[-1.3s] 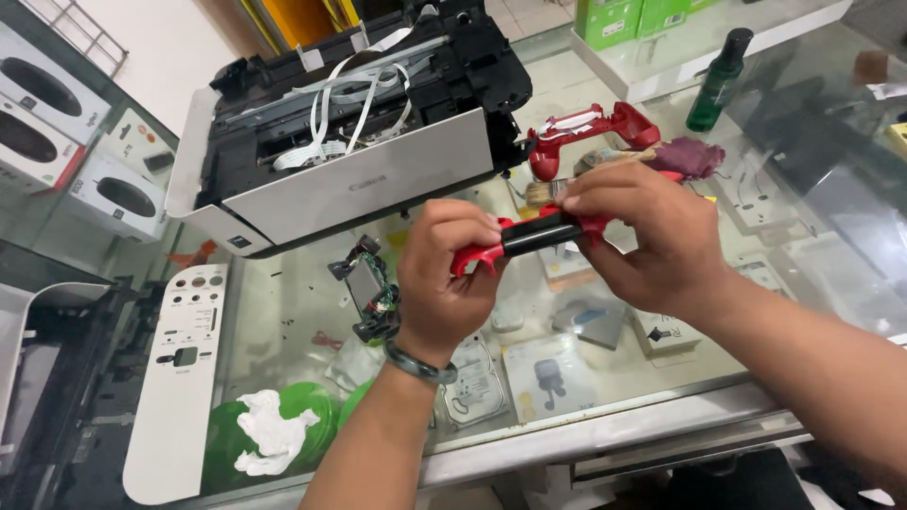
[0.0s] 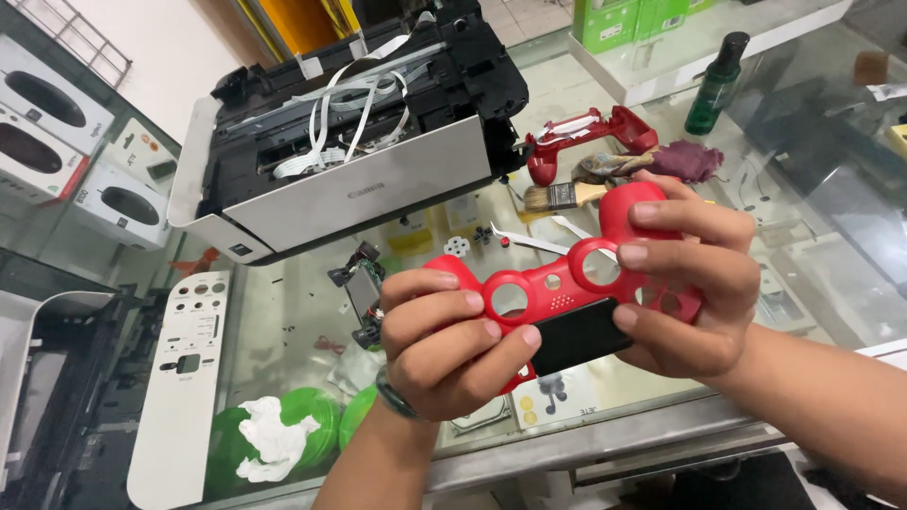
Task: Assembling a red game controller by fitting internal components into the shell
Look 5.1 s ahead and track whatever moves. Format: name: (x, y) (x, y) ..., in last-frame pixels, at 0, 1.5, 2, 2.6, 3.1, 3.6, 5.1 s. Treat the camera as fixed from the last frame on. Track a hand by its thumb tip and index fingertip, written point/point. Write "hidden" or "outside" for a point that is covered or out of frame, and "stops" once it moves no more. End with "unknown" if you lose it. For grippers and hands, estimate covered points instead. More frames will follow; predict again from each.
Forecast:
red controller front shell with black touchpad: (564, 295) (539, 252) (536, 254) (534, 253) (536, 253) (538, 257) (500, 227)
left hand: (518, 311)/(526, 338) (520, 249)/(502, 236) (512, 257)/(507, 223) (516, 250)/(506, 224) (520, 252)/(510, 221) (522, 254)/(511, 223) (431, 203)/(457, 208)
right hand: (604, 333)/(623, 312) (552, 249)/(560, 242) (559, 246)/(550, 237) (552, 244)/(546, 232) (555, 245)/(549, 230) (558, 247)/(548, 234) (588, 212)/(581, 206)

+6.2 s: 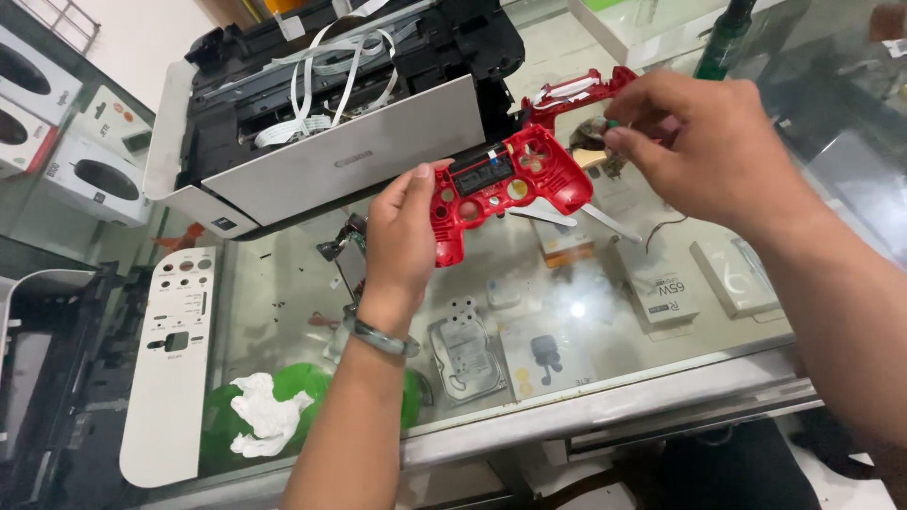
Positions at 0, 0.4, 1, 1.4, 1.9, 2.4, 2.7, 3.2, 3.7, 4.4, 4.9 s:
red controller front shell with black touchpad: (499, 188) (505, 188) (471, 167) (492, 173) (505, 184) (518, 269) (519, 253) (364, 160) (424, 168) (526, 235) (529, 222)
black D-pad button piece: hidden hidden (475, 204) (475, 204) (475, 204) (475, 204) (475, 204) (475, 204) (488, 192) (514, 167) (509, 161)
small green button: (612, 125) (587, 165) (555, 217) (537, 247) stops
left hand: (424, 168)/(455, 167) (432, 171)/(460, 169) (393, 169)/(415, 166) (408, 165)/(439, 157) (415, 163)/(468, 188) (494, 271)/(523, 204) (488, 250)/(513, 189) (364, 180)/(332, 116) (409, 188)/(372, 114) (509, 239)/(512, 153) (502, 235)/(495, 142)
right hand: (611, 137)/(618, 122) (575, 154)/(578, 152) (541, 252)/(538, 249) (559, 193)/(566, 195) (571, 145)/(558, 162) (549, 182)/(552, 214) (553, 168)/(559, 205) (533, 195)/(525, 184) (500, 210)/(485, 201) (521, 172)/(515, 157) (525, 175)/(521, 172)

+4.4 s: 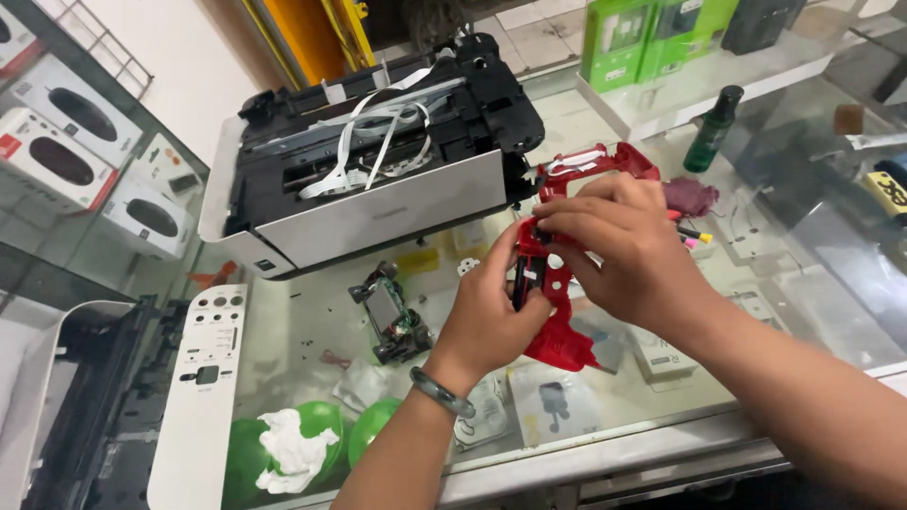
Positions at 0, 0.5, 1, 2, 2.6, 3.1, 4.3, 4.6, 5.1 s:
red controller front shell with black touchpad: (550, 292) (555, 281) (557, 284) (545, 285) (417, 221) (425, 225) (551, 297) stops
black D-pad button piece: (541, 234) (539, 230) (540, 229) (524, 229) (383, 190) (395, 192) (536, 246) (532, 242) hidden
grey rubber button membrane: (483, 356) (483, 356) (483, 356) (483, 356) (483, 356) hidden (545, 231) (543, 226) (532, 237)
left hand: (535, 294)/(537, 221) (531, 291)/(525, 212) (538, 294)/(528, 213) (525, 288)/(522, 219) (406, 239)/(393, 194) (419, 242)/(393, 191) (538, 304)/(537, 233) (534, 297)/(529, 234) (531, 292)/(517, 227)
right hand: (548, 239)/(544, 227) (552, 242)/(550, 240) (562, 241)/(544, 231) (562, 244)/(533, 241) (588, 204)/(565, 199) (496, 366)/(482, 363) (558, 228)/(552, 215) (555, 223)/(548, 216) (545, 243)/(542, 241)

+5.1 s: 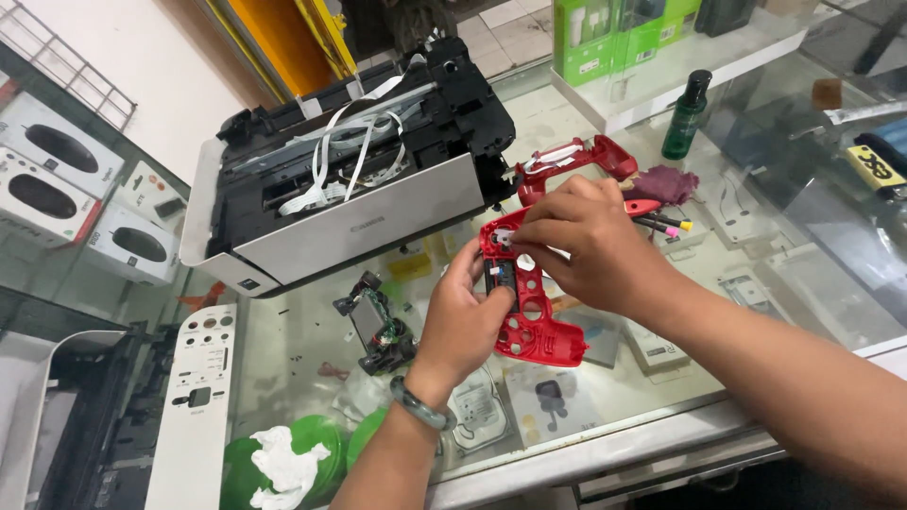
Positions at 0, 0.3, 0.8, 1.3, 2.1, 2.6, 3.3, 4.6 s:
right hand: (518, 243)/(515, 242) (519, 238)/(516, 242) (522, 238)/(519, 222) (516, 247)/(517, 235) (515, 245)/(521, 250) (520, 246)/(515, 250) (520, 248)/(517, 248) (533, 234)/(519, 233)

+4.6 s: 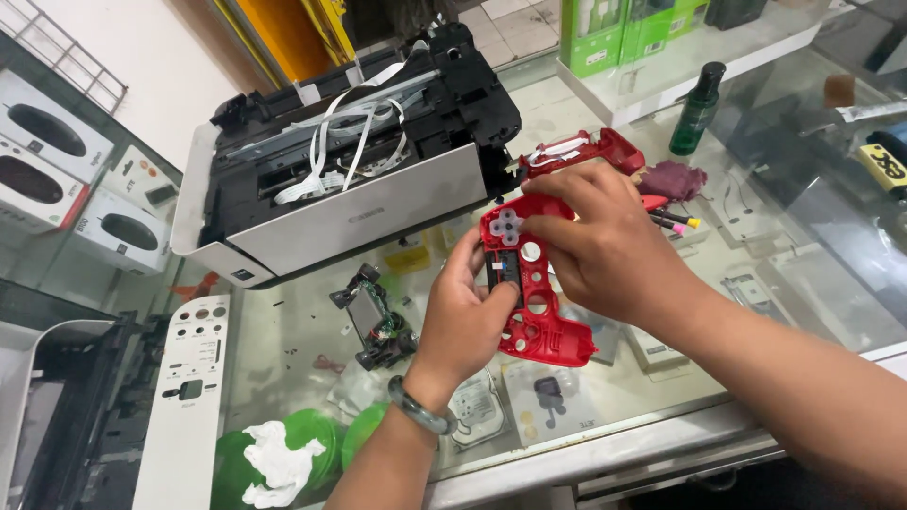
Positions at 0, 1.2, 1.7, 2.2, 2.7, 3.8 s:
red controller front shell with black touchpad: (530, 280) (544, 277) (538, 295) (542, 291) (543, 293) (546, 307)
grey rubber button membrane: (506, 227) (510, 233) (500, 256) (502, 255) (503, 256) hidden
left hand: (510, 284)/(508, 222) (523, 294)/(498, 230) (491, 259)/(488, 254) (489, 260)/(490, 251) (490, 261)/(487, 255) (495, 269)/(489, 237)
right hand: (537, 229)/(522, 227) (528, 237)/(531, 185) (516, 258)/(514, 208) (515, 267)/(513, 206) (518, 268)/(514, 211) (517, 268)/(506, 235)

